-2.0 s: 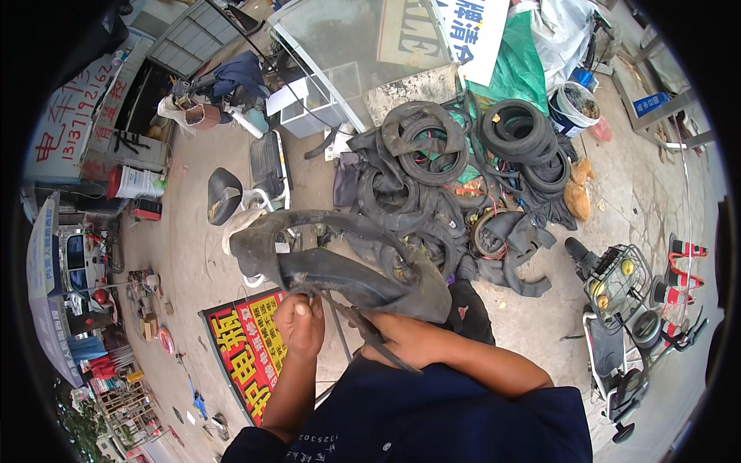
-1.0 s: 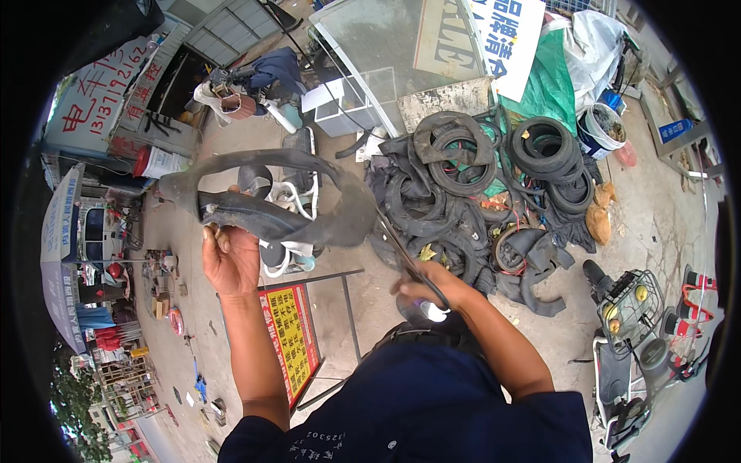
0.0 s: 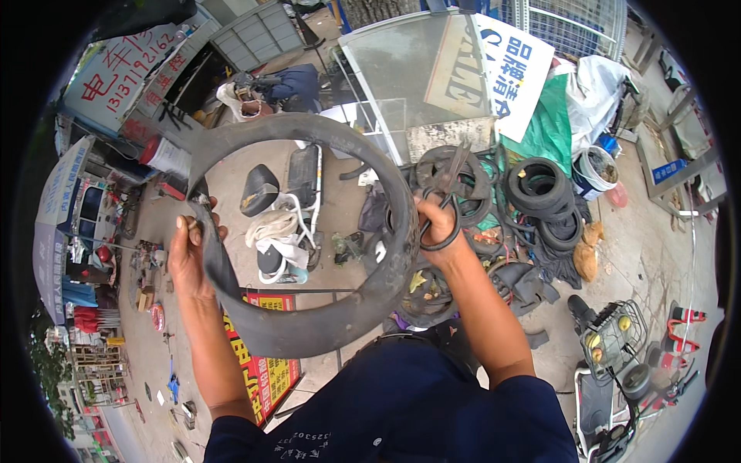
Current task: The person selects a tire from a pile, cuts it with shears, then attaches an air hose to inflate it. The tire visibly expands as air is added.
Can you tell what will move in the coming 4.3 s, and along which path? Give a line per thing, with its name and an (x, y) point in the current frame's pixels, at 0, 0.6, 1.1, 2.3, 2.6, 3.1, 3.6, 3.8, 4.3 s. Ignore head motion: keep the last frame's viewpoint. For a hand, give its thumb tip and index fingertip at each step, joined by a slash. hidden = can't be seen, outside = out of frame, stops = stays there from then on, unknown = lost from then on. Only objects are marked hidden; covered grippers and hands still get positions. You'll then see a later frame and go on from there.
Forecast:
black rubber inner tube: (301, 234) (331, 211) (328, 149) (332, 183) (337, 200) (328, 192) (329, 184) (326, 179) (341, 174)
large black-handled shears: (445, 199) (489, 175) (509, 153) (532, 140) stops
left hand: (176, 219)/(193, 238) (210, 193)/(219, 212) (229, 206)/(234, 210) (246, 241)/(237, 232) (245, 233)/(235, 222) (242, 228)/(232, 223) (240, 264)/(232, 261) (236, 254)/(223, 256) (250, 222)/(229, 189)
right hand: (416, 200)/(406, 204) (451, 186)/(460, 188) (459, 175)/(470, 165) (495, 150)/(502, 139) (490, 147)/(500, 134) (477, 150)/(488, 140) (481, 152)/(492, 139) (480, 156)/(490, 144) (490, 153)/(503, 140)

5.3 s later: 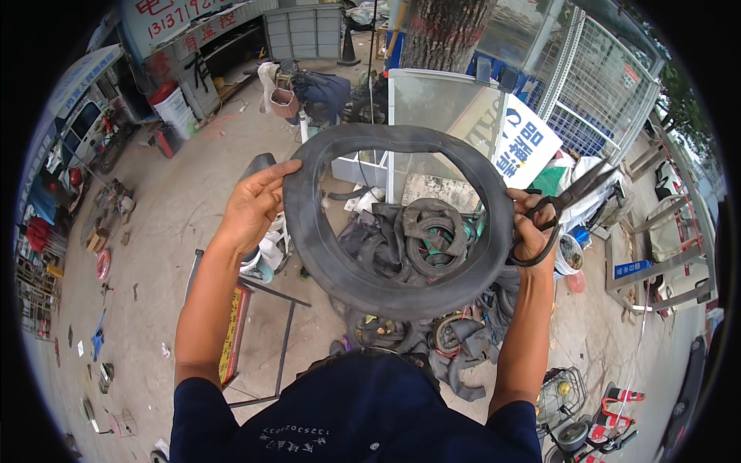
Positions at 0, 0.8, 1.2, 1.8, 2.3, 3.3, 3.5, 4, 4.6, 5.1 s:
black rubber inner tube: (398, 221) (286, 230) (314, 221) (319, 229) (338, 219) (367, 212) (373, 211) (370, 193) (356, 184) (354, 200)
large black-handled shears: (557, 208) (495, 215) (436, 246) (456, 222) (493, 207) (506, 193) (513, 192) (551, 187) (557, 185) (545, 194)
left hand: (287, 191)/(298, 166) (286, 161)/(279, 184) (226, 137)/(234, 156) (217, 130)/(218, 147) (217, 130)/(219, 150) (281, 134)/(264, 153) (276, 149)/(260, 164) (241, 188)/(234, 188) (224, 209)/(206, 211) (223, 191)/(210, 194)
right hand: (518, 218)/(526, 202) (464, 228)/(468, 219) (413, 255)/(413, 251) (427, 229)/(426, 220) (457, 212)/(460, 200) (476, 195)/(482, 189) (480, 196)/(488, 189) (504, 191)/(517, 180) (511, 186)/(521, 176) (496, 181)/(514, 177)

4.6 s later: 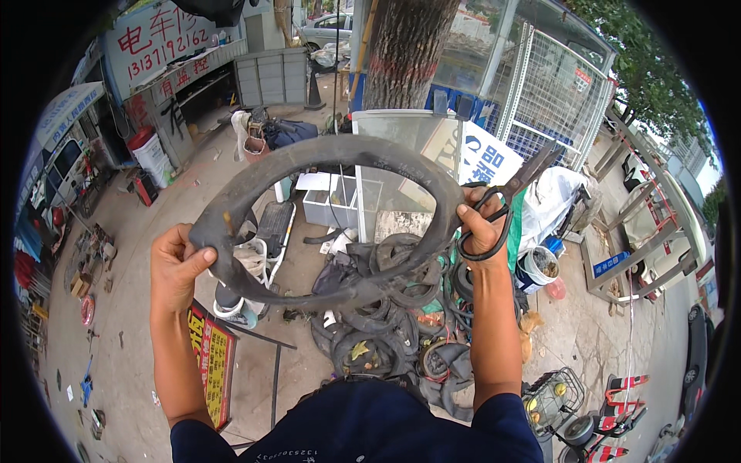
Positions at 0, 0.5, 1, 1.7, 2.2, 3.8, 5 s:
black rubber inner tube: (326, 222) (326, 236) (316, 233) (318, 208) (333, 289) outside hidden
large black-handled shears: (505, 199) (495, 209) (495, 227) (487, 173) (420, 258) outside (151, 457)
left hand: (215, 249)/(199, 252) (212, 235)/(201, 238) (206, 255)/(198, 257) (226, 199)/(217, 168) (281, 309)/(279, 308) outside unknown
right hand: (463, 208)/(472, 198) (449, 206)/(464, 199) (439, 215)/(459, 212) (439, 172)/(448, 164) (410, 274)/(413, 267) outside (161, 461)/(162, 453)

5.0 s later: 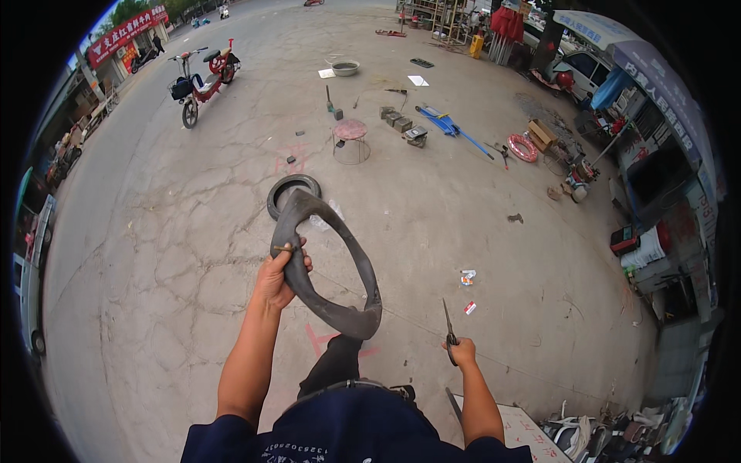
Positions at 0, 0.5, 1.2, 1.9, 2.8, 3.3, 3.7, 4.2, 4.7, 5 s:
black rubber inner tube: (326, 266) (342, 147) (313, 107) (322, 61) (342, 77) (346, 90) (342, 92) (342, 83) (337, 81) (342, 76)
large black-handled shears: (449, 333) (450, 325) (424, 146) (408, 126) (395, 119) (389, 128) hidden hidden hidden hidden
air hose with inflator gauge and pink chuck: (399, 91) (399, 91) (399, 91) (399, 91) (399, 91) (399, 91) (401, 90) (373, 82) (361, 82) (360, 88)
left hand: (287, 245)/(301, 241) (317, 131)/(329, 131) (294, 100)/(299, 102) (308, 55)/(309, 59) (340, 77)/(340, 80) (342, 86)/(340, 90) (341, 92)/(341, 93) (341, 82)/(342, 84) (338, 78)/(338, 81) (341, 75)/(342, 78)
right hand: (442, 346)/(451, 350) (442, 335)/(456, 343) (426, 158)/(433, 161) (408, 132)/(415, 137) (396, 123)/(402, 125) (405, 119)/(406, 118) (407, 119)/(408, 119) (366, 80)/(365, 78) (349, 79)/(349, 78) (354, 78)/(354, 77)

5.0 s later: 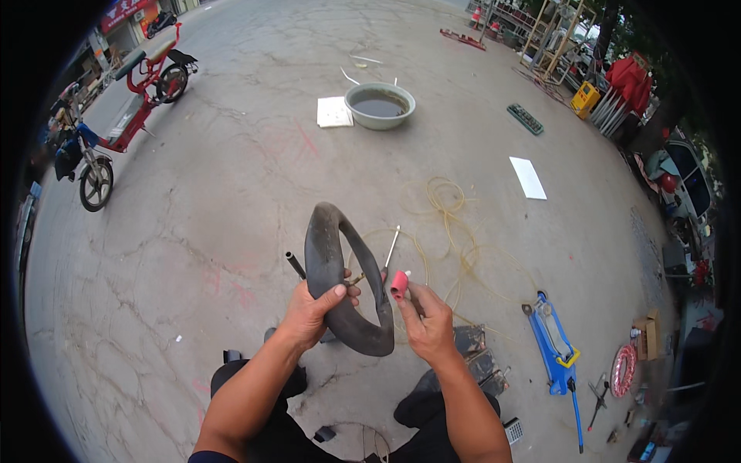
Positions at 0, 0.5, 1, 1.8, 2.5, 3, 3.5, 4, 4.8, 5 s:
black rubber inner tube: (346, 279) (349, 283) (349, 285) (348, 283) (345, 257) (354, 309) (342, 296) (353, 295) (374, 278) (348, 262)
air hose with inflator gauge and pink chuck: (412, 299) (419, 301) (421, 321) (418, 310) (418, 309) (424, 320) (425, 326) (418, 338) (418, 325) (404, 335)
left hand: (342, 286)/(346, 274) (365, 306)/(368, 301) (359, 301)/(362, 298) (361, 305)/(364, 297) (363, 302)/(360, 296) (376, 317)/(361, 306) (367, 321)/(349, 301) (347, 299)/(321, 251) (333, 289)/(351, 291) (327, 285)/(343, 292)
right hand: (402, 301)/(405, 286) (402, 306)/(396, 302) (411, 298)/(395, 295) (391, 312)/(393, 304) (371, 322)/(373, 313) (363, 333)/(369, 322) (367, 339)/(359, 345) (353, 327)/(348, 328) (364, 350)/(355, 330) (424, 309)/(433, 309)

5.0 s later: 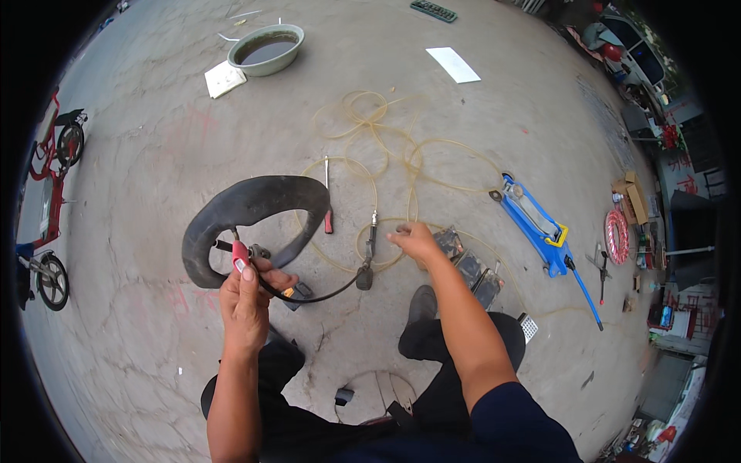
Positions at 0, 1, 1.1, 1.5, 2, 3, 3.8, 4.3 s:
black rubber inner tube: (256, 229) (208, 221) (192, 231) (208, 263) (194, 241) (186, 246) (177, 253) (234, 272)
air hose with inflator gauge and pink chuck: (365, 274) (404, 255) (426, 262) (417, 307) (407, 308) (399, 308) (393, 310) (400, 305)
left hand: (243, 267)/(268, 263) (231, 262)/(255, 260) (224, 258)/(248, 258) (213, 262)/(234, 265) (206, 260)/(226, 254) (152, 276)/(183, 260) (150, 302)/(180, 278) (313, 336)/(286, 307)
right hand: (380, 235)/(391, 230) (401, 211)/(408, 213) (412, 209)/(423, 208) (395, 263)/(414, 233) (386, 267)/(411, 235) stops

